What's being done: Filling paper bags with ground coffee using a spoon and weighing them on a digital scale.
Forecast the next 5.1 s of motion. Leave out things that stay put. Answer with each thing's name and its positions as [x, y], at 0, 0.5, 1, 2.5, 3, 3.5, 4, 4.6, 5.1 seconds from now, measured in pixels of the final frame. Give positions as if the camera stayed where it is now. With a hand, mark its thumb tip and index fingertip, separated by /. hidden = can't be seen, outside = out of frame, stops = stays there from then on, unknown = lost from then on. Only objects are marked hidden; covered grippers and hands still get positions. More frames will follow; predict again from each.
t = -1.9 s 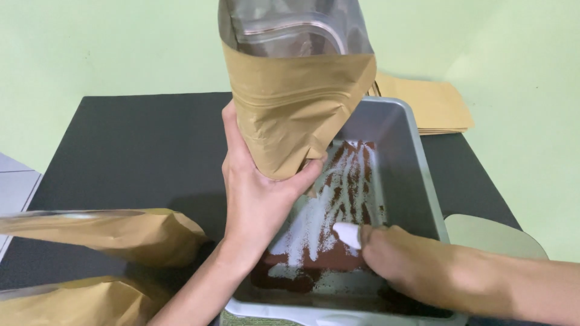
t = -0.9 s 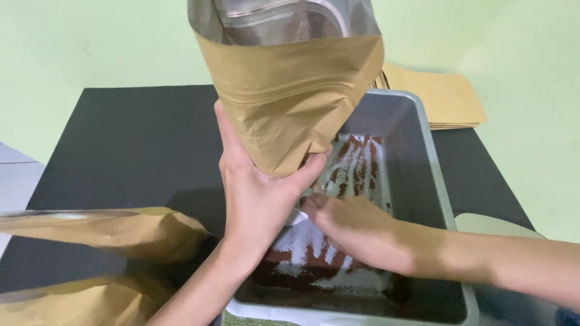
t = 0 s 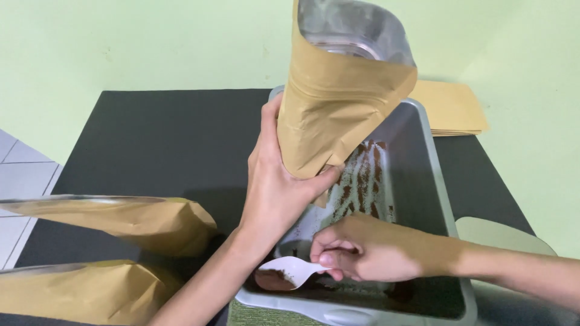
white plastic spoon: [295, 272] [430, 201] [425, 76] [369, 236] [379, 234] [342, 238] [345, 227] [321, 269] [295, 227]
kraft paper zip pouch: [337, 104] [342, 127] [355, 146] [333, 109] [325, 110] [272, 99] [282, 98] [293, 96] [290, 94]
left hand: [337, 166]/[294, 95] [341, 186]/[313, 113] [341, 206]/[331, 132] [334, 169]/[296, 103] [336, 172]/[290, 115] [331, 151]/[264, 112] [330, 149]/[256, 99] [334, 149]/[255, 94] [333, 149]/[250, 91]
right hand: [321, 261]/[325, 273] [473, 205]/[458, 231] [487, 64]/[475, 78] [380, 208]/[380, 224] [395, 209]/[386, 216] [370, 225]/[354, 211] [393, 259]/[374, 240] [366, 274]/[330, 271] [341, 240]/[309, 224]

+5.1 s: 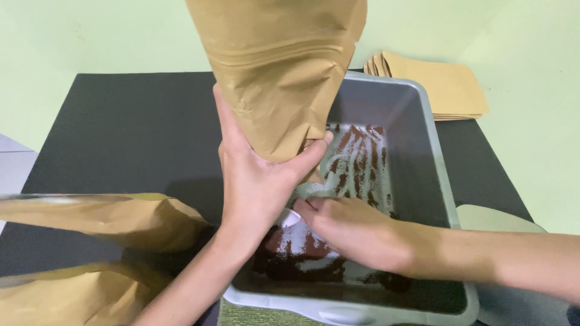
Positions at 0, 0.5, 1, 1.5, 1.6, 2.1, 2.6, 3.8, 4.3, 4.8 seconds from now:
white plastic spoon: [289, 218] [289, 256] [342, 227] [449, 62] [417, 44] [372, 106] [352, 191] [309, 224] [310, 252] [456, 105]
kraft paper zip pouch: [279, 72] [335, 80] [321, 94] [330, 118] [334, 123] [317, 87] [315, 84] [263, 80] [317, 82] [321, 113]
left hand: [329, 136]/[233, 69] [348, 158]/[278, 74] [343, 163]/[290, 93] [345, 189]/[319, 114] [345, 192]/[322, 117] [340, 154]/[284, 83] [339, 146]/[279, 78] [322, 132]/[251, 83] [338, 149]/[278, 83] [351, 184]/[318, 105]
right hand: [337, 231]/[303, 215] [309, 251]/[319, 266] [361, 238]/[393, 257] [524, 56]/[536, 105] [502, 34]/[502, 69] [405, 119]/[399, 121] [378, 177]/[384, 182] [355, 221]/[327, 218] [335, 248]/[341, 263] [563, 126]/[538, 152]

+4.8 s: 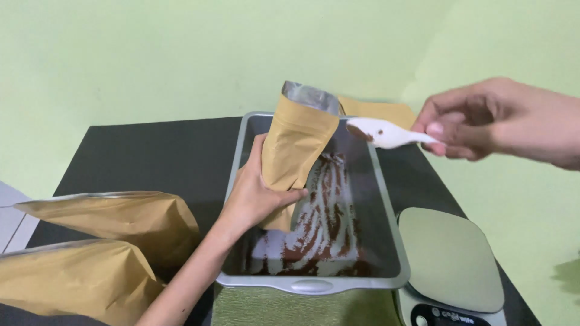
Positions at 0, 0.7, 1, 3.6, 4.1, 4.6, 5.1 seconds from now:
white plastic spoon: [395, 135] [356, 231] hidden [413, 281] stops
kraft paper zip pouch: [296, 149] [244, 109] [283, 203] [479, 205] [479, 205] [471, 196] [553, 211]
left hand: [308, 192]/[280, 138] [337, 211]/[242, 130] outside/[290, 269] unknown
right hand: [429, 140]/[422, 158] [386, 247]/[376, 230] [371, 262]/[381, 260] unknown

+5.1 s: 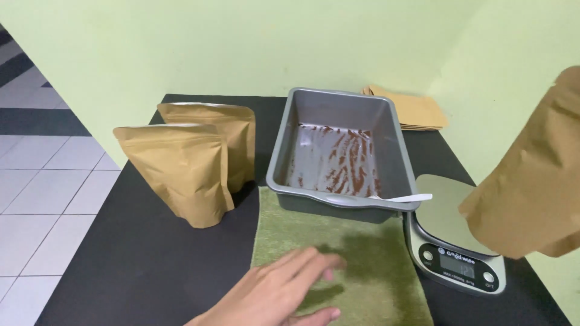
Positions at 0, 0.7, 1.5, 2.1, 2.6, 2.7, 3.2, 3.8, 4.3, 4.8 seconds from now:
kraft paper zip pouch: [539, 181] [306, 230] [301, 231] [313, 237] [302, 238] [302, 239] [298, 235] [161, 212] [153, 201] [153, 201]
kraft paper zip pouch: [222, 131] [222, 131] [222, 131] [222, 131] [222, 131] [222, 131] [222, 131] [222, 131] [214, 121] [278, 25]
left hand: [340, 313]/[336, 273] [302, 258]/[303, 211] [292, 213]/[289, 208] [310, 222]/[312, 221] [279, 225]/[277, 227] [286, 234]/[283, 217] [278, 219]/[280, 214] [122, 186]/[131, 173] [104, 183]/[77, 144] [204, 24]/outside
right hand: [521, 193]/[524, 185] [329, 233]/[318, 228] [333, 205]/[337, 209] [321, 227]/[326, 223] [335, 217]/[347, 216] [330, 229]/[329, 214] [334, 215]/[349, 210] [196, 171]/[203, 168] [204, 99]/[207, 82] outside

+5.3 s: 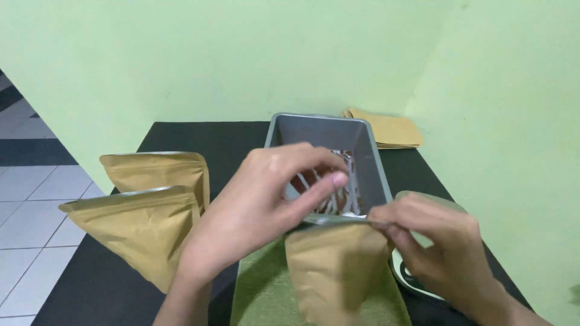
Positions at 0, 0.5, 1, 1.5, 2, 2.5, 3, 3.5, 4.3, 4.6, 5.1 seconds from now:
kraft paper zip pouch: [337, 267] [333, 276] [330, 278] [341, 286] [356, 281] [382, 222] [322, 126] [394, 121] [353, 105] [382, 105] [340, 104]
left hand: [347, 180]/[351, 178] [356, 244]/[344, 252] [347, 246]/[344, 257] [344, 256]/[326, 268] [332, 228]/[316, 237] [354, 291]/[413, 167] [348, 137]/[330, 108] [249, 98]/[223, 80] [245, 93]/[247, 75] [248, 96]/[254, 77] [280, 98]/[257, 76]
right hand: [378, 220]/[371, 227] [391, 256]/[370, 236] [384, 294]/[370, 252] [396, 275]/[379, 281] [370, 294]/[384, 307] [421, 225]/[437, 217] [392, 159]/[367, 145] [443, 117]/[449, 118] [362, 93]/[377, 69] [390, 92]/[405, 63] [347, 101]/[358, 72]

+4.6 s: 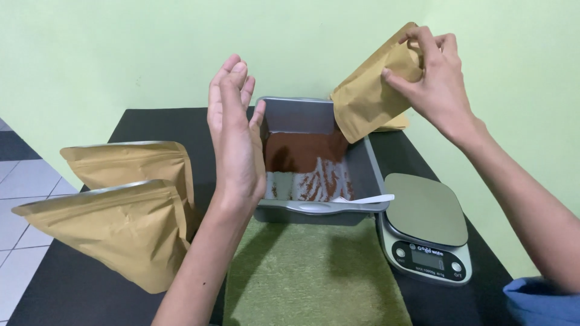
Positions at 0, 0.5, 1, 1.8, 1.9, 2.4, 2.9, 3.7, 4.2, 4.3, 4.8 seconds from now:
kraft paper zip pouch: [376, 86] [334, 85] [335, 73] [339, 75] [347, 80] [356, 91] [360, 89] [345, 109] [430, 74] [418, 92] [393, 110]
left hand: [235, 74]/[240, 54] [272, 77]/[243, 53] [346, 129]/[298, 54] [346, 135]/[295, 63] [344, 135]/[291, 62] [339, 146]/[301, 69] [332, 124]/[309, 71] [320, 118]/[337, 72] [279, 146]/[265, 62] [211, 173]/[170, 98] [80, 205]/[84, 200]
right hand: [385, 72]/[400, 41] [340, 82]/[352, 49] [317, 70]/[326, 33] [339, 83]/[340, 34] [352, 91]/[349, 43] [365, 100]/[363, 53] [361, 96]/[358, 51] [380, 102]/[381, 79] [440, 94]/[445, 102] [426, 116]/[426, 116] [406, 134]/[419, 125]

